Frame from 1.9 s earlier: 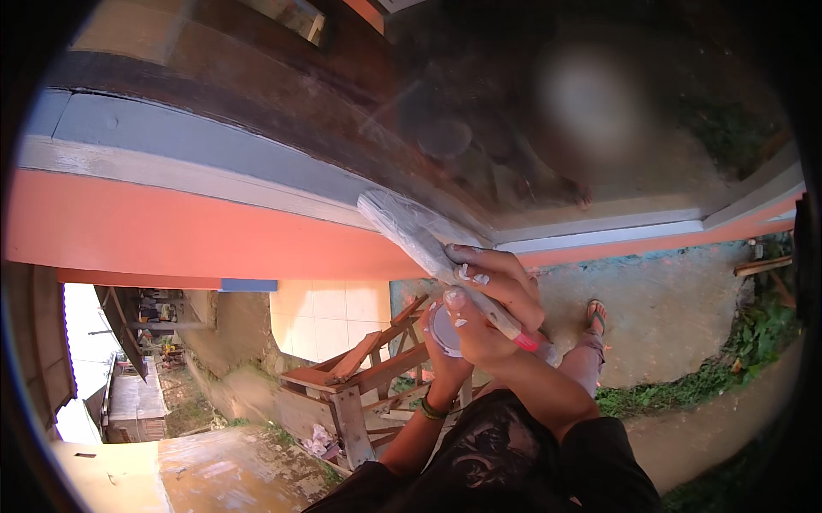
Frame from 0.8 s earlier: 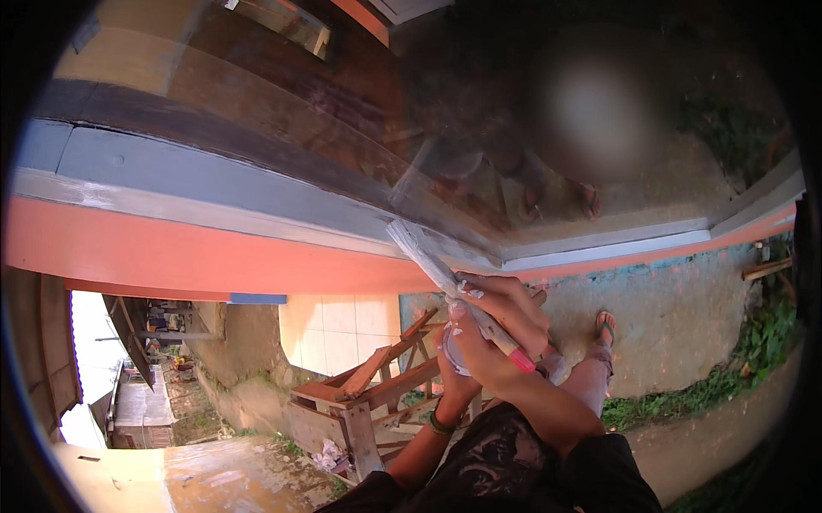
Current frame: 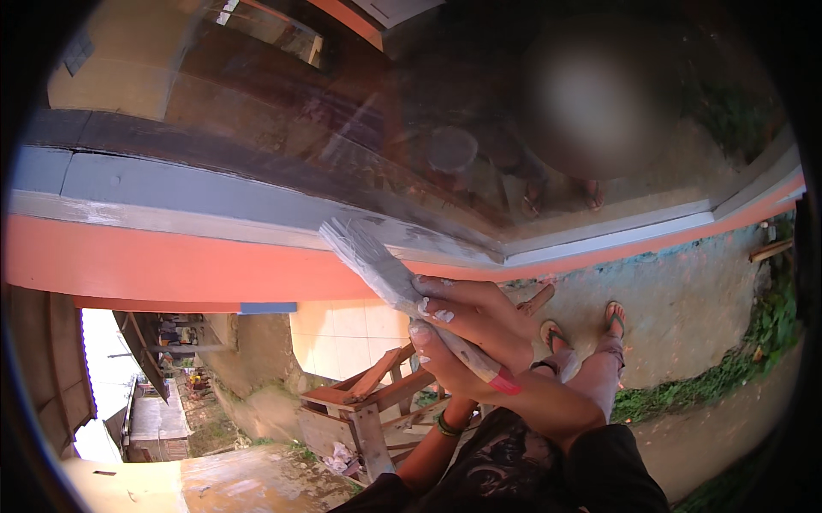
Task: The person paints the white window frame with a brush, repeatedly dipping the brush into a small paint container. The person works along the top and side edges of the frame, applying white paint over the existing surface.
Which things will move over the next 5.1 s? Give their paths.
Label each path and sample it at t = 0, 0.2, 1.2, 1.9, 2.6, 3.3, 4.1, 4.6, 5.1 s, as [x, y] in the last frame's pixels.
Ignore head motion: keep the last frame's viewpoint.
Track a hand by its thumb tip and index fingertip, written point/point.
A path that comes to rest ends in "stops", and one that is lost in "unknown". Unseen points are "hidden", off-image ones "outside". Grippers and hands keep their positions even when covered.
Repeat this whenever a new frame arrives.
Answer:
paintbrush with red-tipped handle: [416, 304] [430, 297] [457, 280] [420, 274] [448, 281] [448, 282] [490, 278] [490, 282] [477, 280]
left hand: [502, 354]/[464, 322] [502, 356]/[464, 324] [506, 357]/[456, 325] [510, 363]/[468, 327] [510, 361]/[461, 328] [506, 362]/[455, 332] [510, 365]/[456, 336] stops
right hand: [418, 321]/[427, 296] [428, 317]/[436, 288] [456, 299]/[464, 275] [424, 291]/[429, 263] [452, 301]/[457, 274] [450, 295]/[457, 273] [486, 289]/[494, 272] [488, 295]/[494, 278] [480, 288]/[486, 270]

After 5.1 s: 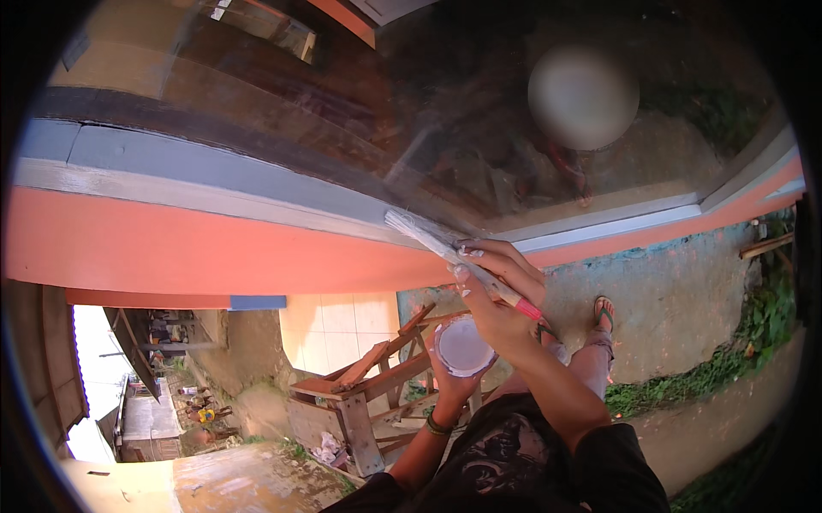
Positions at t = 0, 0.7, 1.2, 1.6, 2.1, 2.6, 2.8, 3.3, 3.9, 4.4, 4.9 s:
paintbrush with red-tipped handle: [461, 262] [464, 262] [476, 261] [468, 266] [473, 263] [486, 265] [455, 266] [483, 268] [451, 274] [496, 274] [496, 269]
right hand: [464, 270]/[469, 252] [465, 271]/[472, 253] [471, 269]/[476, 252] [465, 277]/[472, 258] [470, 278]/[478, 259] [482, 274]/[487, 260] [456, 277]/[463, 257] [484, 278]/[486, 264] [449, 285]/[456, 263] [492, 282]/[496, 270] [493, 278]/[497, 266]

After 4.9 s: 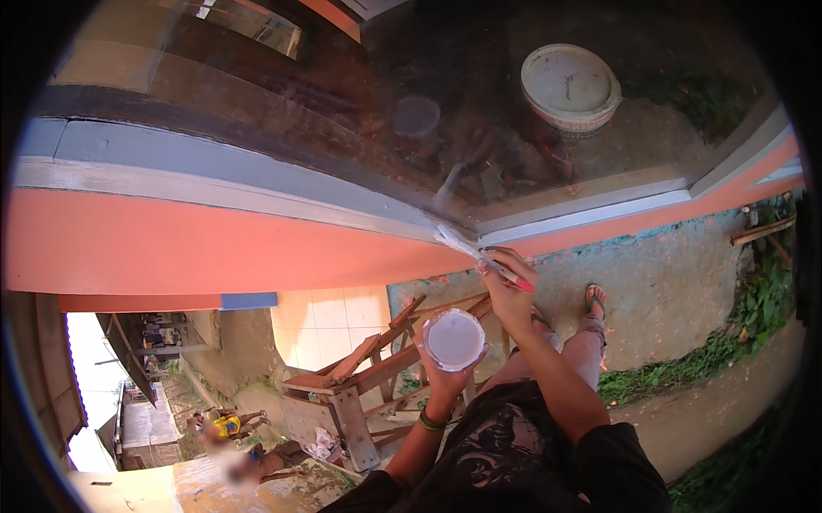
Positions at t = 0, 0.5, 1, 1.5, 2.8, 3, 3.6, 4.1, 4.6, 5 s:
paintbrush with red-tipped handle: [483, 256] [493, 264] [508, 275] [468, 274] [445, 265] [448, 270] [451, 269] [447, 271] [476, 257] [472, 251]
right hand: [480, 266]/[484, 254] [490, 271]/[493, 261] [507, 287]/[513, 273] [467, 292]/[475, 278] [446, 279]/[452, 268] [446, 286]/[451, 274] [447, 287]/[453, 273] [446, 290]/[449, 280] [491, 263]/[492, 250] [492, 254]/[492, 244]

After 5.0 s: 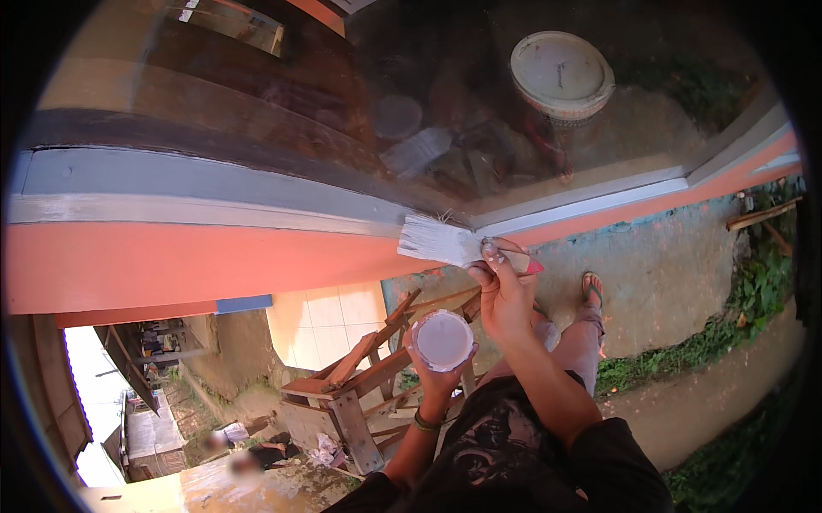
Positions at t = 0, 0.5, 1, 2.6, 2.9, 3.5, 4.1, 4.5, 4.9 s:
paintbrush with red-tipped handle: [469, 249] [455, 245] [449, 237] [452, 242] [429, 236] [420, 227] [465, 243] [504, 259] [467, 269]
right hand: [490, 251]/[489, 240] [474, 246]/[474, 233] [470, 239]/[468, 228] [473, 237]/[467, 236] [460, 234]/[455, 227] [446, 225]/[443, 217] [485, 242]/[484, 237] [506, 260]/[508, 255] [467, 279]/[471, 266]

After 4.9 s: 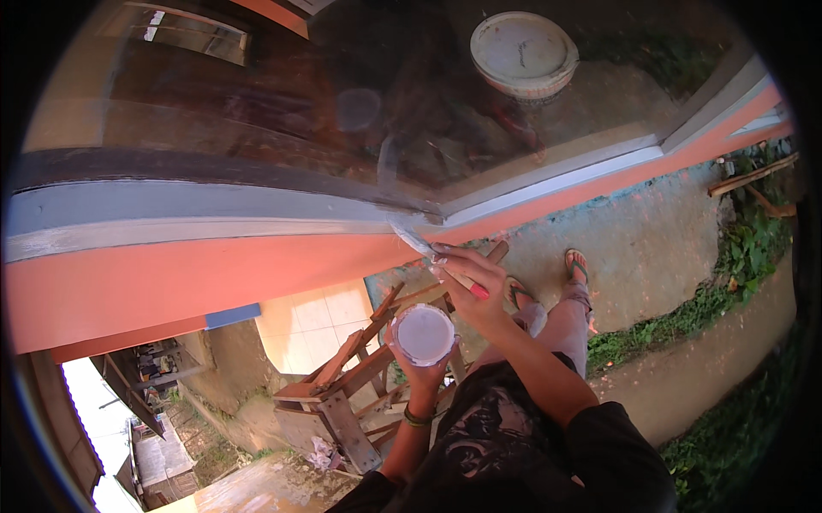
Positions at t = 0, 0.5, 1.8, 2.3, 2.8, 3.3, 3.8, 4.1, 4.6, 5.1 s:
paintbrush with red-tipped handle: [437, 258] [453, 242] [480, 253] [477, 331] [492, 338] [533, 311] [495, 251] [471, 241] [466, 250] [485, 260]
small round paint container: [423, 335] [423, 333] [423, 332] [470, 307] [487, 319] [491, 305] [451, 294] [452, 305] [459, 314] [456, 323]
left hand: [461, 341]/[398, 317] [461, 338]/[398, 313] [459, 336]/[397, 311] [489, 314]/[451, 283] [506, 318]/[473, 300] [518, 309]/[469, 283] [479, 297]/[431, 281] [481, 308]/[432, 287] [488, 319]/[438, 297] [485, 326]/[436, 306]
right hand: [438, 268]/[440, 255] [459, 253]/[459, 243] [478, 257]/[480, 248] [492, 355]/[475, 343] [493, 346]/[486, 333] [539, 310]/[537, 302] [499, 264]/[500, 252] [472, 251]/[473, 239] [468, 258]/[470, 247] [489, 266]/[489, 255]

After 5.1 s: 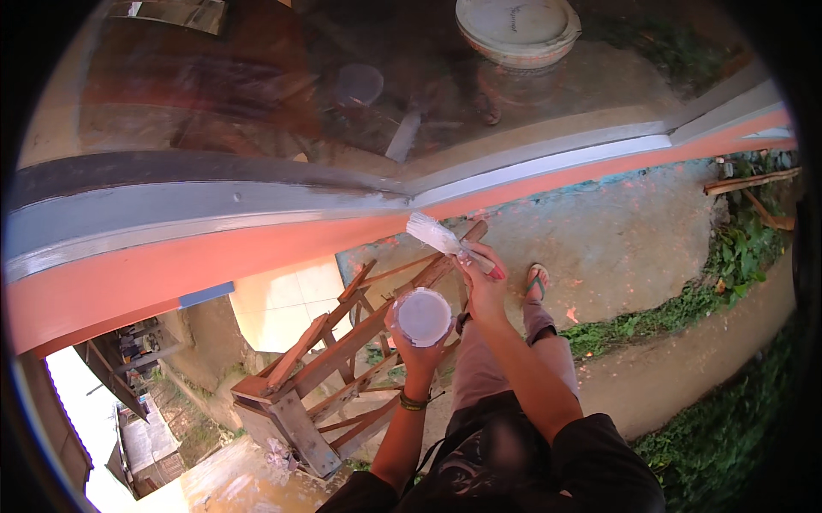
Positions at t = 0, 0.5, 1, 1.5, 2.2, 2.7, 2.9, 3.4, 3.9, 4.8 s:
paintbrush with red-tipped handle: [456, 249] [445, 234] [440, 234] [429, 241] [436, 230] [433, 233] [442, 231] [441, 237] [441, 234] [449, 231]
small round paint container: [421, 318] [412, 323] [395, 330] [381, 333] [381, 334] [383, 334] stops
left hand: [454, 322]/[399, 298] [445, 327]/[386, 305] [427, 331]/[368, 315] [417, 331]/[353, 319] [416, 332]/[349, 321] [420, 334]/[353, 319] stops
right hand: [460, 255]/[461, 243] [458, 238]/[455, 231] [450, 234]/[445, 228] [440, 238]/[435, 231] [446, 225]/[440, 221] [444, 227]/[439, 225] [450, 229]/[445, 224] stops

